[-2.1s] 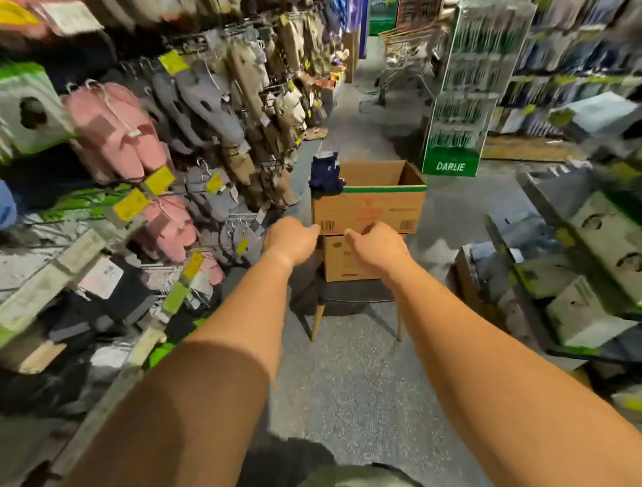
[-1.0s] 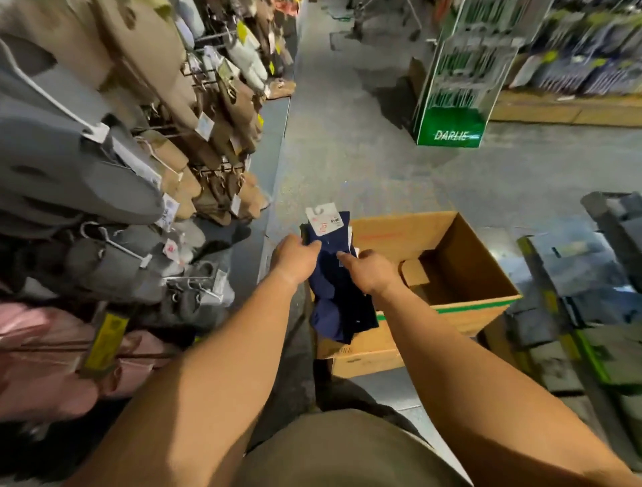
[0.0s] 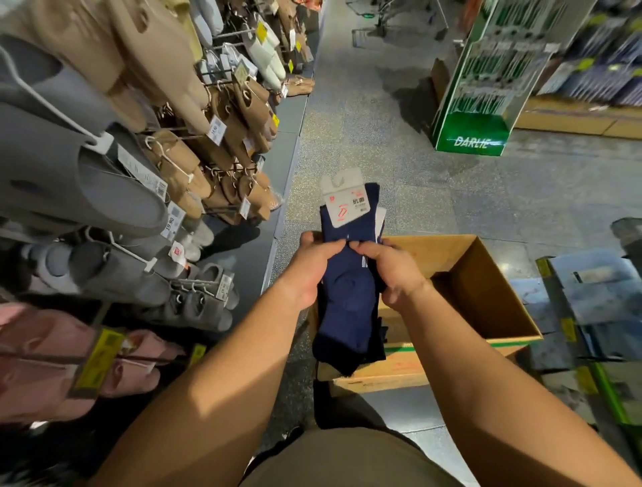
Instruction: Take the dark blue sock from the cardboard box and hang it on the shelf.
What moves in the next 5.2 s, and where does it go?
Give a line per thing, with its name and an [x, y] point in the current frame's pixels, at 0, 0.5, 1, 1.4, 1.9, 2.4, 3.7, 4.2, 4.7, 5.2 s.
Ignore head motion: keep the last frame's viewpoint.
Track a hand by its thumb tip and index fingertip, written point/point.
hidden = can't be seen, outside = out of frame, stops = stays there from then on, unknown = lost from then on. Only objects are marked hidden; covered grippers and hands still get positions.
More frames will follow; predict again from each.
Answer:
dark blue sock pair with white tag: [349, 266] [339, 205] [229, 310] hidden hidden hidden hidden hidden hidden hidden
left hand: [345, 244]/[332, 239] [336, 197]/[325, 192] [222, 324]/[202, 309] unknown
right hand: [350, 249]/[348, 243] [341, 199]/[337, 186] [233, 315]/[216, 287] unknown

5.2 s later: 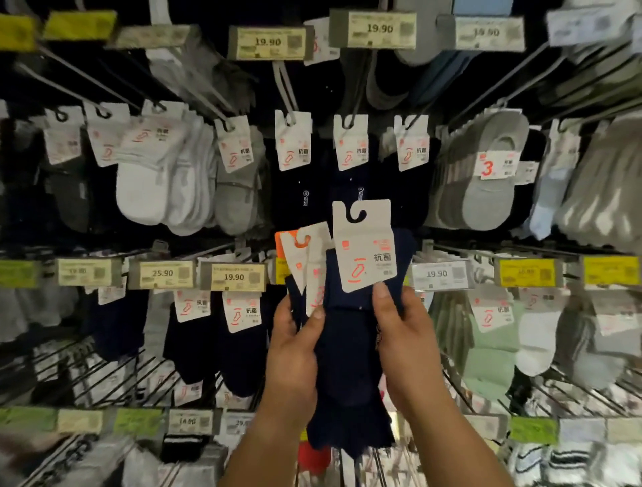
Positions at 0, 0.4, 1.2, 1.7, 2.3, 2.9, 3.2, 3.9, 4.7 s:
dark blue sock pair with white tag: [356, 301] [362, 166] [361, 145] [364, 154] [354, 183] [351, 171] [351, 171] hidden hidden
dark blue sock pair with white tag: [323, 336] [326, 337] [319, 328] [319, 325] [317, 314] [338, 307] [349, 300] [378, 169] [354, 182]
dark blue sock pair with white tag: [298, 296] [283, 288] [274, 281] [276, 279] [275, 270] [296, 267] [300, 276] [310, 273] [307, 268]
left hand: [322, 307]/[313, 282] [305, 305]/[297, 281] [301, 297]/[292, 271] [299, 295]/[291, 270] [301, 287]/[293, 264] [314, 265]/[302, 244] [290, 264]/[290, 251] [285, 262]/[287, 248] [286, 262]/[287, 246]
right hand: [377, 282]/[369, 282] [378, 141]/[367, 149] [378, 113]/[376, 118] [379, 113]/[375, 130] [359, 167]/[368, 177] [337, 241]/[338, 248] [359, 227]/[352, 236] [378, 92]/[366, 109] [365, 136]/[376, 140]

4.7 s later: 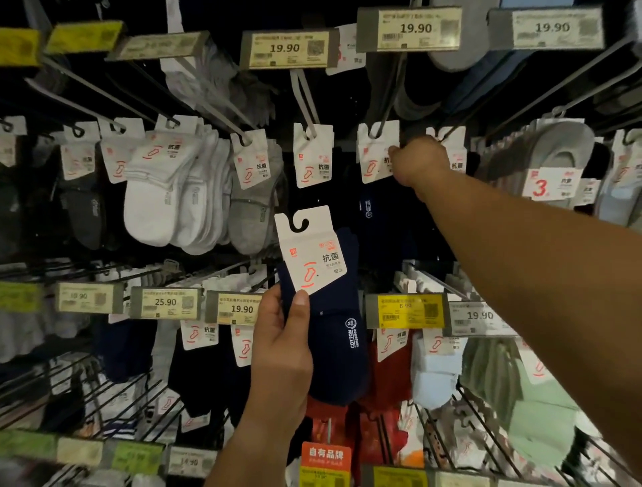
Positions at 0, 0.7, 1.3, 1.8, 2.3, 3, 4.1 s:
dark blue sock pair with white tag: [325, 304] [397, 223] [403, 164] [383, 186] [368, 193] hidden hidden
left hand: [301, 293]/[303, 274] [380, 179]/[374, 182] [388, 122]/[384, 133] [370, 200]/[366, 218] [463, 245]/[445, 255] unknown
right hand: [395, 145]/[407, 149] [418, 162]/[409, 169] [422, 100]/[415, 120] [387, 171]/[392, 193] [476, 229]/[517, 234] unknown

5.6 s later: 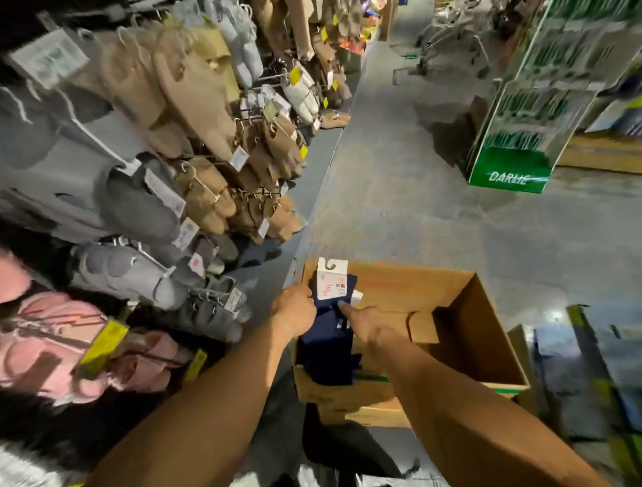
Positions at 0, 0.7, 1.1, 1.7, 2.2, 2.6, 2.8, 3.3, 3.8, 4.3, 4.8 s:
dark blue sock pair with white tag: [329, 319] [324, 311] [325, 244] [187, 275] outside hidden hidden hidden hidden hidden hidden
left hand: [303, 301]/[308, 299] [304, 298]/[314, 301] [319, 236]/[325, 240] [194, 277]/[175, 265] unknown
right hand: [339, 303]/[346, 319] [325, 311]/[335, 303] [325, 239]/[329, 230] [171, 272]/[183, 244] outside unknown

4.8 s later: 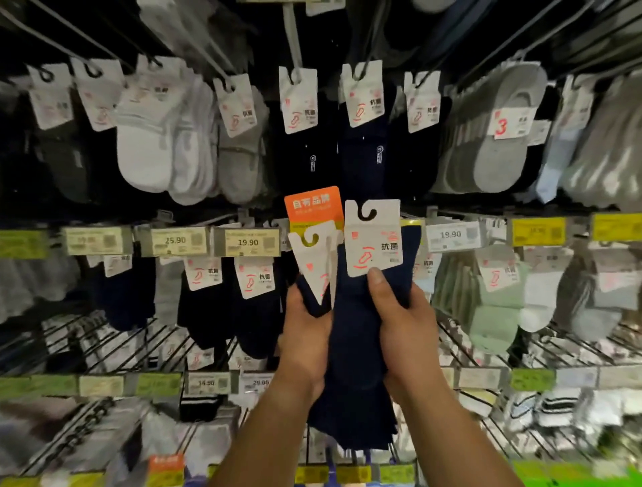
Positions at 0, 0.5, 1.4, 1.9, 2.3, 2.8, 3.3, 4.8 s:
dark blue sock pair with white tag: [366, 296] [367, 268] [381, 96] [362, 134] [368, 132] [368, 132] hidden hidden
dark blue sock pair with white tag: [326, 316] [327, 301] [327, 287] [323, 295] [346, 289] [392, 214] [389, 116] hidden
dark blue sock pair with white tag: hidden [295, 267] [288, 246] [282, 251] [302, 241] [315, 252] [317, 247] [393, 102]
left hand: [357, 294]/[328, 275] [327, 263]/[315, 241] [319, 244]/[309, 227] [315, 252]/[302, 233] [333, 231]/[322, 217] [300, 225]/[300, 215] [296, 222]/[297, 208] [382, 40]/[376, 66]
right hand: [370, 273]/[369, 264] [372, 243]/[364, 235] [384, 81]/[376, 80] [366, 96]/[385, 105] [349, 235]/[348, 234] [403, 135]/[392, 150] [399, 43]/[389, 63] [421, 38]/[413, 64]

